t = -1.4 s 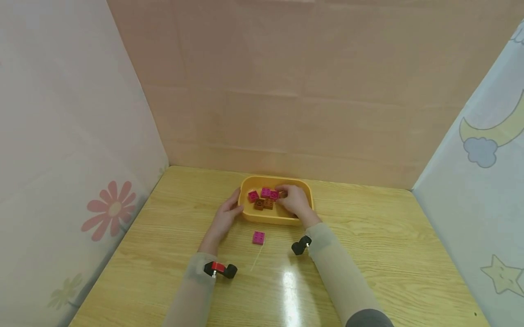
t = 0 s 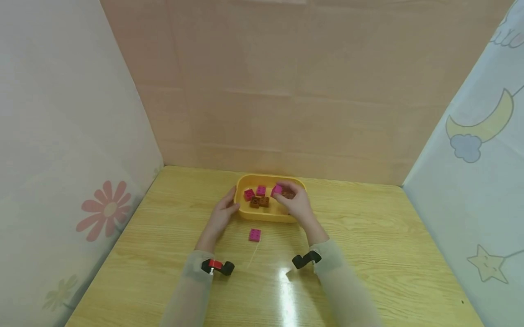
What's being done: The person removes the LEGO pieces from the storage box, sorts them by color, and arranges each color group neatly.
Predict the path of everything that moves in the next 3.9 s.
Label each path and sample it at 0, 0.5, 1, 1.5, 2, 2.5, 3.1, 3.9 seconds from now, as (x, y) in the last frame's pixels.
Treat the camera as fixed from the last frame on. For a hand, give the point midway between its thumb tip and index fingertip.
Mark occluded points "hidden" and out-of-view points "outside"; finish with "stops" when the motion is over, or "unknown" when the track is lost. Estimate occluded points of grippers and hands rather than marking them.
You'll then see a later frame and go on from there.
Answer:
pink square LEGO brick: (277, 191) (282, 198) (275, 217) (272, 233) (269, 236) stops
right hand: (279, 191) (284, 200) (276, 220) (273, 237) (269, 240) (268, 240) (267, 240) (271, 238)

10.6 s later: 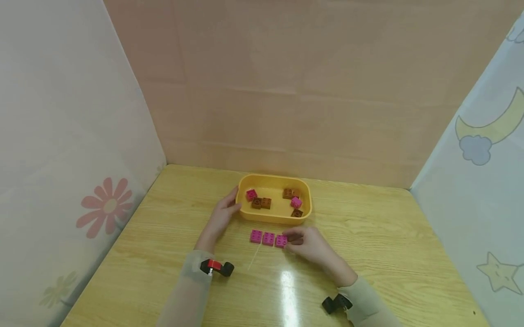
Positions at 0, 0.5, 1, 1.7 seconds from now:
right hand: (288, 244) (290, 242) (295, 239) (300, 227)

